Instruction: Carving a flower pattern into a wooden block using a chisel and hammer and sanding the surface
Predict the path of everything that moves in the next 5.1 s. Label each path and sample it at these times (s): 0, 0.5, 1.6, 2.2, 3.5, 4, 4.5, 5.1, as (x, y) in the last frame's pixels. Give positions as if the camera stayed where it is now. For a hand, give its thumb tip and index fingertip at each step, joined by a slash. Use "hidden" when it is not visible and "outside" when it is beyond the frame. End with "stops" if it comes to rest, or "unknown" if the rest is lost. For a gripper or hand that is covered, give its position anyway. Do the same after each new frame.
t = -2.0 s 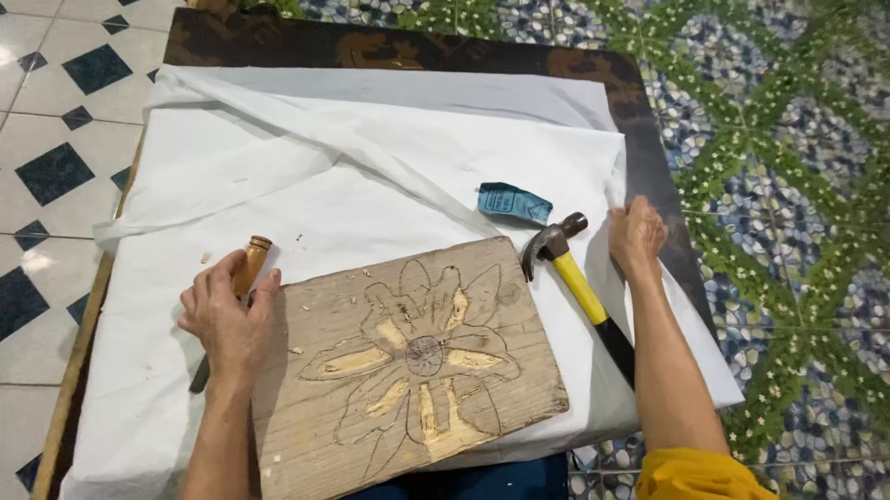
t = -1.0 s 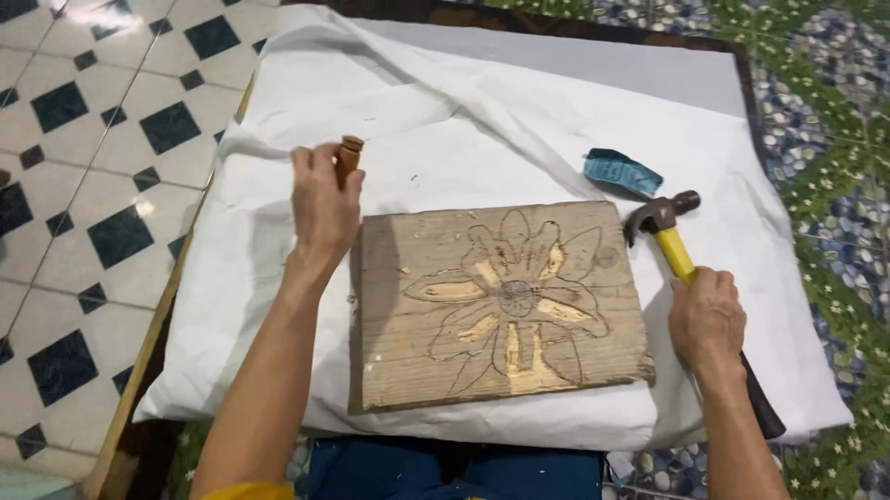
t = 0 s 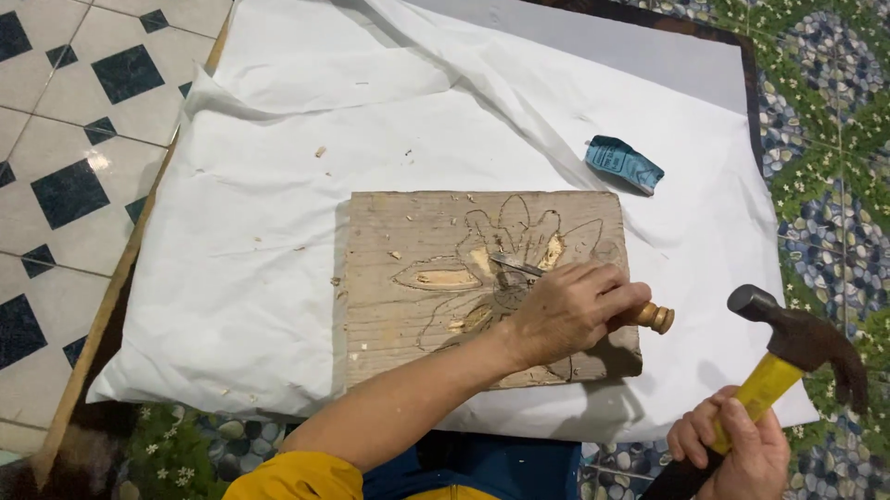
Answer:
wooden-handled chisel: (584, 292) (584, 280) (577, 271) (578, 268) (576, 274) (573, 273) (582, 270) (583, 284)
yellow and black claw hammer: (758, 396) (754, 395) (777, 403) (754, 395) (735, 401) (725, 393) (724, 390) (722, 407)
left hand: (629, 300)/(641, 297) (629, 309)/(640, 274) (619, 291)/(621, 270) (623, 288)/(623, 262) (620, 292)/(621, 270) (618, 290)/(615, 274) (626, 287)/(629, 268) (632, 309)/(638, 287)
right hand: (735, 399)/(716, 397) (725, 402)/(709, 401) (728, 410)/(713, 410) (702, 393)/(695, 405) (692, 405)/(684, 404) (682, 401)/(676, 399) (678, 391)/(684, 400) (683, 410)/(675, 414)

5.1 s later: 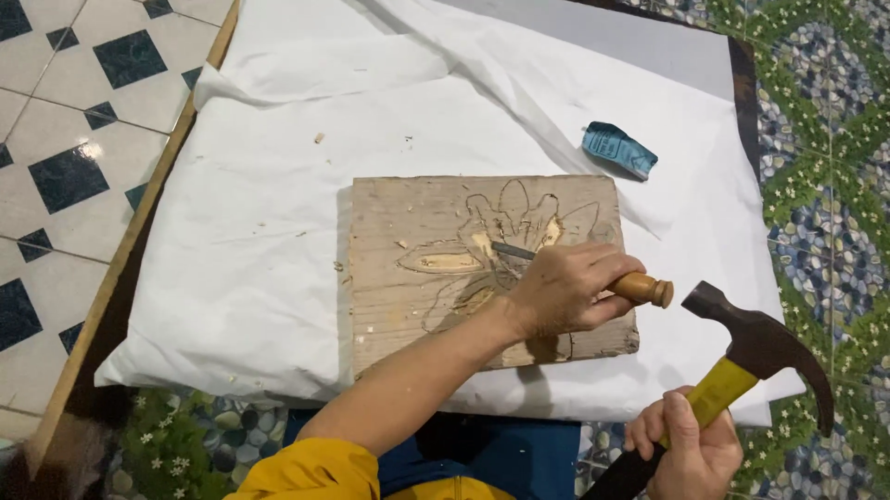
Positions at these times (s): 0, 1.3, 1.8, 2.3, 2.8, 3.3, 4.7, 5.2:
wooden-handled chisel: (584, 271) (563, 277) (559, 266) (565, 245) (319, 170) (390, 240) (395, 235) (586, 269)
yellow and black claw hammer: (713, 396) (693, 410) (664, 393) (697, 376) (654, 352) (698, 391) (693, 384) (740, 394)
wooden block with carved flower: (489, 272) (489, 272) (489, 272) (489, 272) (489, 272) (548, 290) (491, 283) (491, 283)
left hand: (631, 296)/(637, 274) (600, 312)/(602, 294) (598, 302)/(599, 283) (630, 258)/(609, 260) (367, 145)/(355, 118) (443, 221)/(409, 185) (477, 231)/(453, 187) (633, 291)/(639, 275)
right hand: (678, 395)/(670, 399) (659, 409)/(648, 411) (636, 398)/(630, 403) (656, 368)/(667, 373) (643, 336)/(640, 329) (672, 388)/(672, 380) (668, 378)/(664, 362) (709, 386)/(708, 390)

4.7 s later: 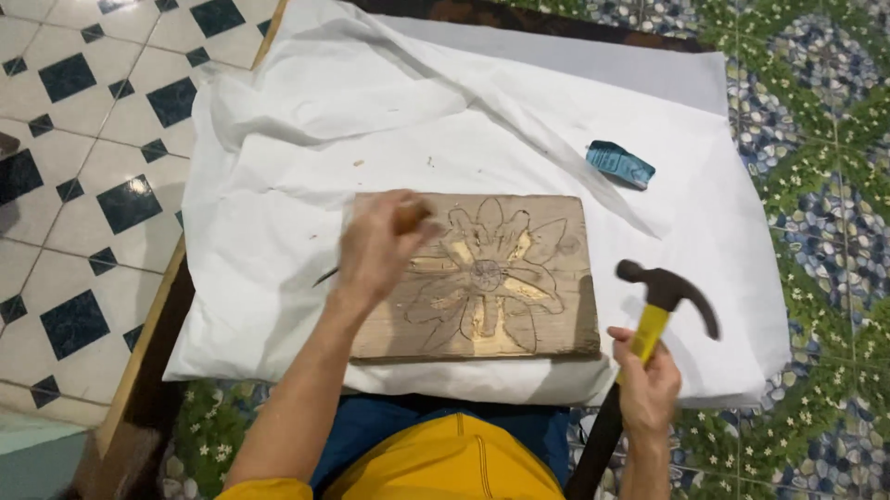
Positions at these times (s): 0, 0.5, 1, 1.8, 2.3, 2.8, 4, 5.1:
wooden-handled chisel: (378, 236) (537, 256) (538, 248) (538, 257) (538, 245) (541, 248) (539, 247) (539, 240)
yellow and black claw hammer: (640, 350) (671, 353) (666, 345) (668, 343) (662, 337) (643, 329) (648, 333) (646, 320)
left hand: (439, 229)/(423, 197) (575, 272)/(577, 258) (583, 264)/(574, 249) (581, 276)/(579, 254) (581, 256)/(580, 242) (586, 257)/(584, 246) (587, 258)/(586, 240) (580, 247)/(582, 234)
right hand: (619, 346)/(617, 333) (647, 349)/(647, 352) (642, 341)/(642, 348) (645, 337)/(639, 346) (637, 333)/(632, 340) (620, 325)/(618, 335) (628, 330)/(626, 334) (621, 318)/(622, 322)

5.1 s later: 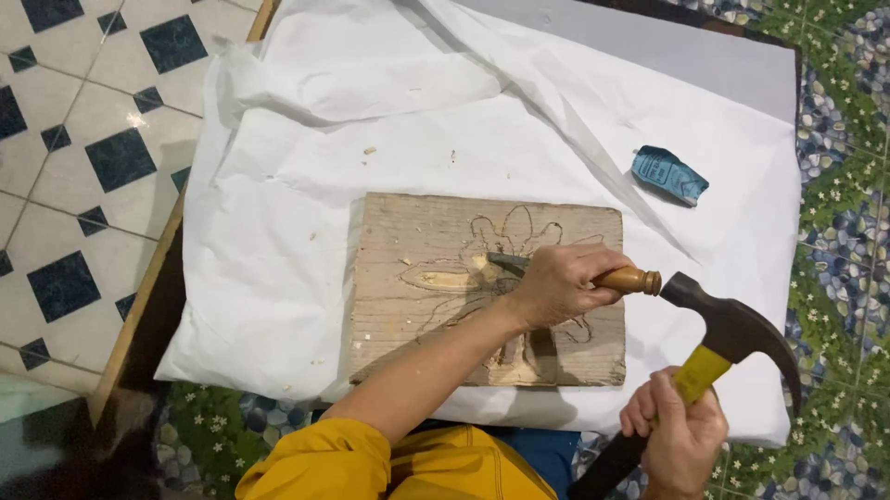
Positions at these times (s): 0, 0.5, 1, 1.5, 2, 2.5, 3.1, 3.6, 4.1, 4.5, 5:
wooden-handled chisel: (576, 271) (572, 267) (565, 264) (558, 260) (555, 259) (569, 268) (458, 185) (412, 209) (389, 225) (378, 236) (374, 232)
yellow and black claw hammer: (690, 382) (676, 373) (666, 370) (660, 368) (661, 360) (646, 362) (642, 365) (639, 366) (629, 363) (569, 321) (405, 255)
left hand: (623, 286)/(630, 273) (618, 283)/(623, 268) (610, 279)/(620, 259) (605, 273)/(614, 257) (605, 271)/(613, 252) (619, 288)/(629, 263) (476, 182)/(480, 150) (425, 187)/(411, 179) (391, 206)/(387, 199) (391, 221)/(385, 218) (397, 225)/(391, 222)
right hand: (660, 374)/(660, 379) (654, 365)/(651, 373) (643, 365)/(643, 376) (637, 361)/(638, 373) (639, 357)/(641, 373) (629, 353)/(629, 364) (626, 354)/(626, 369) (623, 354)/(624, 368) (609, 349)/(614, 361) (527, 309)/(542, 338) (358, 253)/(366, 252)

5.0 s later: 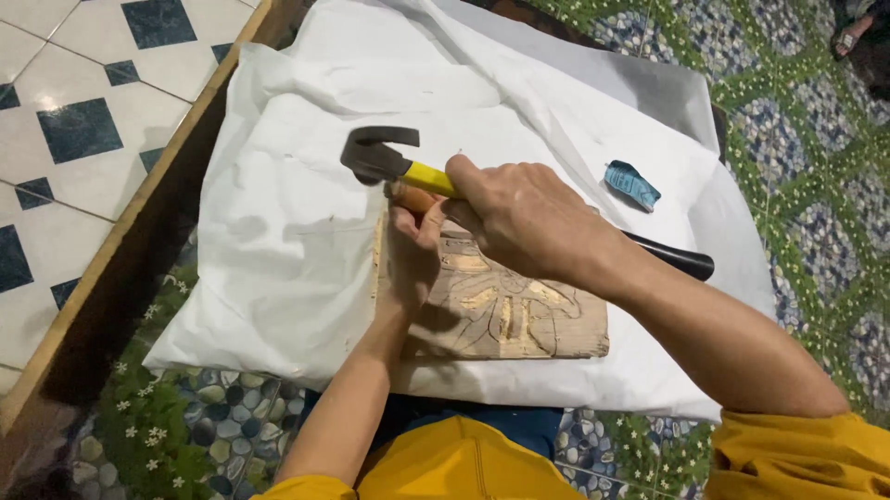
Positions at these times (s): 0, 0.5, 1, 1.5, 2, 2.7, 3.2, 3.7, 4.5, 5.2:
yellow and black claw hammer: (501, 203) (508, 214) (503, 191) (486, 189) (513, 208) (494, 205) (479, 193) (494, 200) (501, 199) (507, 193)
left hand: (447, 199)/(435, 199) (454, 198)/(429, 196) (437, 187)/(429, 191) (448, 190)/(439, 190) (450, 204)/(434, 199) (436, 195)/(417, 182) (431, 199)/(423, 187) (438, 192)/(419, 181) (438, 201)/(424, 194) (443, 198)/(428, 193)
right hand: (459, 198)/(464, 199) (459, 214)/(470, 209) (473, 193)/(478, 191) (457, 196)/(464, 190) (475, 204)/(476, 208) (457, 195)/(458, 200) (438, 193)/(438, 187) (463, 200)/(455, 190) (452, 192)/(458, 190) (471, 199)/(473, 192)

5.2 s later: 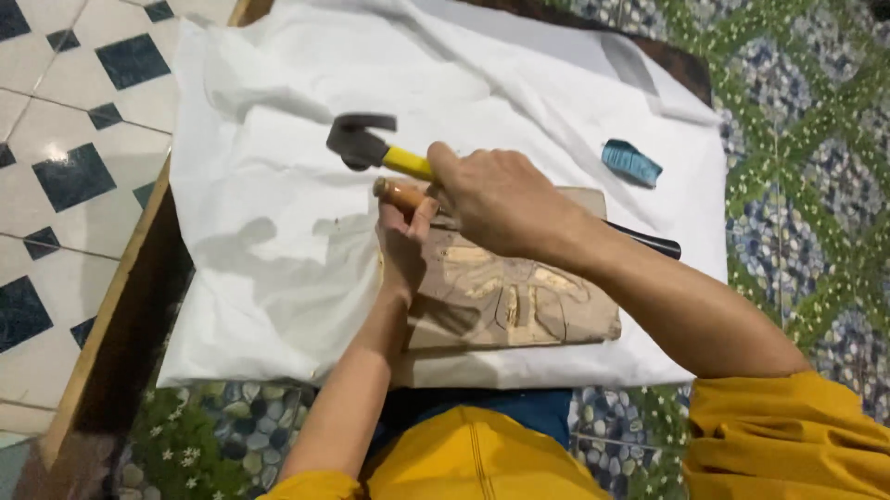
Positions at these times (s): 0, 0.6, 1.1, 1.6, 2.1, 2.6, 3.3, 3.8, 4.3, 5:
wooden-handled chisel: (419, 203) (419, 209) (422, 209) (591, 264) (577, 246) (577, 245) (573, 241) stops
yellow and black claw hammer: (480, 187) (476, 190) (548, 214) (673, 330) (678, 344) (674, 338) (676, 334) (709, 333) (687, 312) (671, 325)
left hand: (426, 198)/(411, 196) (432, 196)/(417, 195) (429, 192)/(421, 193) (624, 279)/(627, 263) (605, 252)/(615, 240) (604, 257)/(613, 238) (599, 251)/(608, 227) (592, 241)/(599, 222) (600, 239)/(606, 222) (602, 248)/(616, 230)
right hand: (445, 199)/(446, 191) (431, 180)/(435, 186) (528, 234)/(529, 234) (652, 327)/(652, 331) (659, 339)/(659, 340) (656, 335)/(653, 341) (655, 332)/(652, 336) (686, 323)/(680, 342) (664, 305)/(663, 313) (656, 313)/(656, 330)

